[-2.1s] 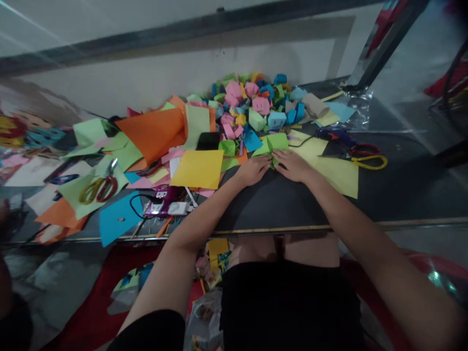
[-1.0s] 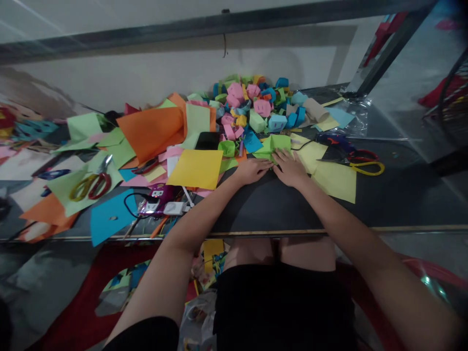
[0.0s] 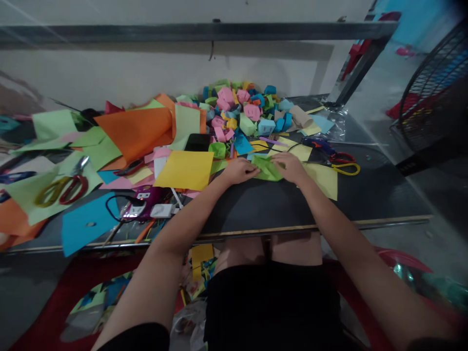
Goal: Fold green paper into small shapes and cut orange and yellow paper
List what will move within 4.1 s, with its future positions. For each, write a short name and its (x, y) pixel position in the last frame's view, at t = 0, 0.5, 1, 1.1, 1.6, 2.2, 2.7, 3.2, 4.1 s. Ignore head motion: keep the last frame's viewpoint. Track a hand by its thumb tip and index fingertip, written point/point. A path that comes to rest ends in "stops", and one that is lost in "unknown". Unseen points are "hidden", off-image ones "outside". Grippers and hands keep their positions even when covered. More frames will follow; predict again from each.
green origami paper: (266, 168) (266, 168) (263, 175) (264, 175) (262, 172) (262, 168) (258, 163) (259, 159) (263, 167)
left hand: (260, 172)/(253, 176) (252, 169)/(257, 170) (256, 174)/(256, 167) (257, 175)/(256, 167) (254, 177)/(257, 174) (254, 182)/(256, 171) (256, 180)/(254, 168) (258, 181)/(256, 169) (261, 172)/(255, 177)
right hand: (273, 162)/(267, 162) (270, 161)/(265, 159) (267, 171)/(263, 171) (267, 169)/(264, 172) (270, 171)/(264, 172) (269, 180)/(266, 172) (266, 176)/(262, 168) (265, 172)/(263, 175) (270, 168)/(266, 170)

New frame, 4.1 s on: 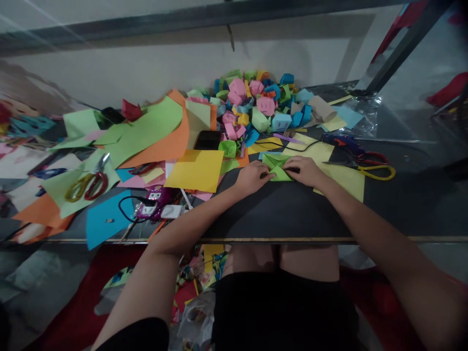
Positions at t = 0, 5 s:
left hand: (273, 174)/(267, 178) (171, 107)/(161, 107)

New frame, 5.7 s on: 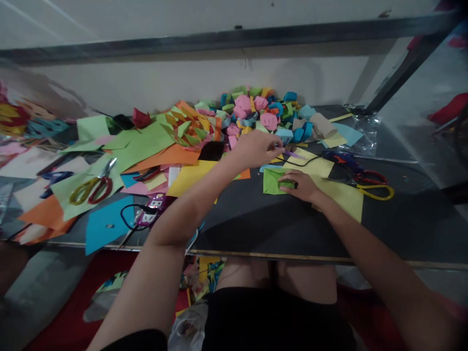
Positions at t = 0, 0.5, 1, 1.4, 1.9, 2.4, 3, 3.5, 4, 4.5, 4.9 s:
green origami paper: (277, 182) (277, 181) (276, 182) (277, 183) (276, 181) (279, 184) (277, 178) (278, 177) (275, 176) (274, 174) (271, 174)
left hand: (274, 142)/(274, 142) (210, 133)/(195, 139) (266, 177)/(257, 176) (257, 164)/(258, 165) (272, 185)/(275, 181) (269, 183)/(274, 182) (267, 186)/(273, 179) (269, 187)/(272, 177) (271, 192)/(276, 193) (282, 197)/(279, 187) (279, 196)/(278, 187)
right hand: (280, 187)/(277, 182) (279, 186)/(276, 182) (278, 187)/(276, 182) (279, 186)/(276, 182) (280, 187)/(276, 181) (281, 200)/(280, 198) (277, 182)/(279, 182) (279, 182)/(282, 183) (280, 179)/(280, 175) (282, 174)/(281, 166) (283, 184)/(274, 170)

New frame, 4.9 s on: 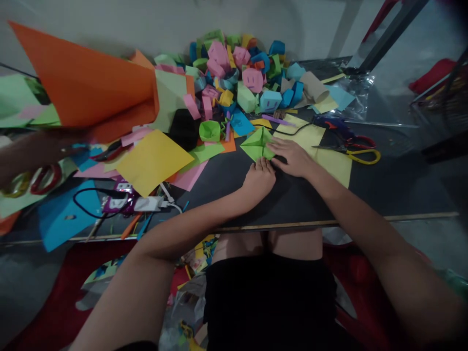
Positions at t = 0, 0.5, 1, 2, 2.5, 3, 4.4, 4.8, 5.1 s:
left hand: (268, 169)/(266, 160) (258, 160)/(258, 159) (263, 159)/(265, 155) (259, 159)/(264, 157) (261, 160)/(264, 156) (260, 156)/(263, 153) (261, 166)/(258, 160) (259, 163)/(259, 161) (259, 161)/(261, 156)
right hand: (272, 156)/(261, 141) (269, 168)/(265, 145) (272, 166)/(268, 143) (274, 157)/(271, 137) (271, 162)/(266, 151) (272, 159)/(265, 152) (268, 161)/(260, 153) (267, 166)/(260, 152) (270, 160)/(260, 150)

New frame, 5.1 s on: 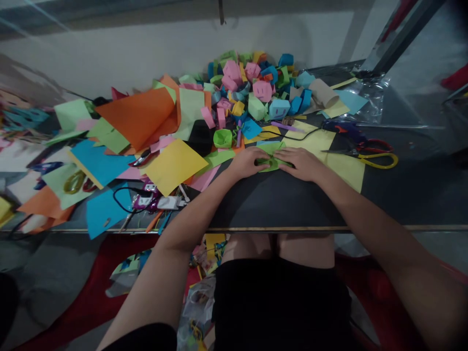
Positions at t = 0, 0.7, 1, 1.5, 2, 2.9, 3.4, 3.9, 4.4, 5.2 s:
green origami paper: (270, 157) (270, 158) (272, 158) (271, 157) (273, 156) (276, 161) (272, 161) (276, 159) stops
left hand: (269, 165)/(270, 160) (270, 172)/(268, 164) (272, 170)/(269, 163) (267, 162)/(268, 155) (267, 170)/(268, 167) (269, 159)/(272, 155) (279, 177)/(266, 153) (280, 174)/(261, 148) (283, 178)/(273, 151) (284, 180)/(273, 153)
right hand: (279, 164)/(269, 155) (279, 167)/(267, 153) (279, 165)/(269, 152) (279, 166)/(269, 151) (277, 173)/(268, 155) (283, 153)/(276, 155) (271, 174)/(269, 153) (280, 173)/(282, 149) (278, 185)/(267, 169) (286, 163)/(281, 139)

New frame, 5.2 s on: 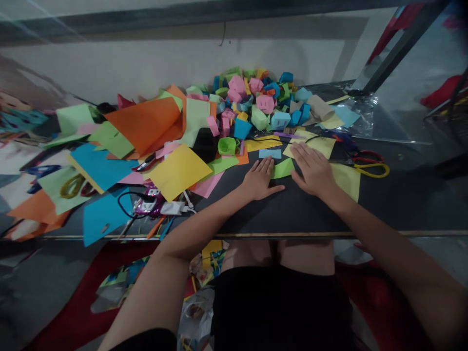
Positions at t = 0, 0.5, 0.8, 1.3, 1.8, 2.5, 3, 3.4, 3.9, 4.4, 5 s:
left hand: (286, 187)/(275, 161) (279, 181)/(270, 161) (272, 174)/(270, 161) (272, 172)/(270, 157) (271, 171)/(272, 160) (273, 178)/(272, 168) (272, 176)/(271, 166) (273, 178)/(270, 166) (275, 185)/(274, 170) (274, 178)/(274, 170) (267, 161)/(260, 170)
right hand: (288, 171)/(283, 149) (283, 178)/(281, 167) (273, 168)/(269, 157) (276, 169)/(270, 160) (285, 155)/(276, 159) (276, 173)/(273, 167) (276, 172)/(272, 163) (276, 171)/(272, 169) (276, 170)/(271, 162) (276, 169)/(272, 165) (278, 167)/(276, 169)

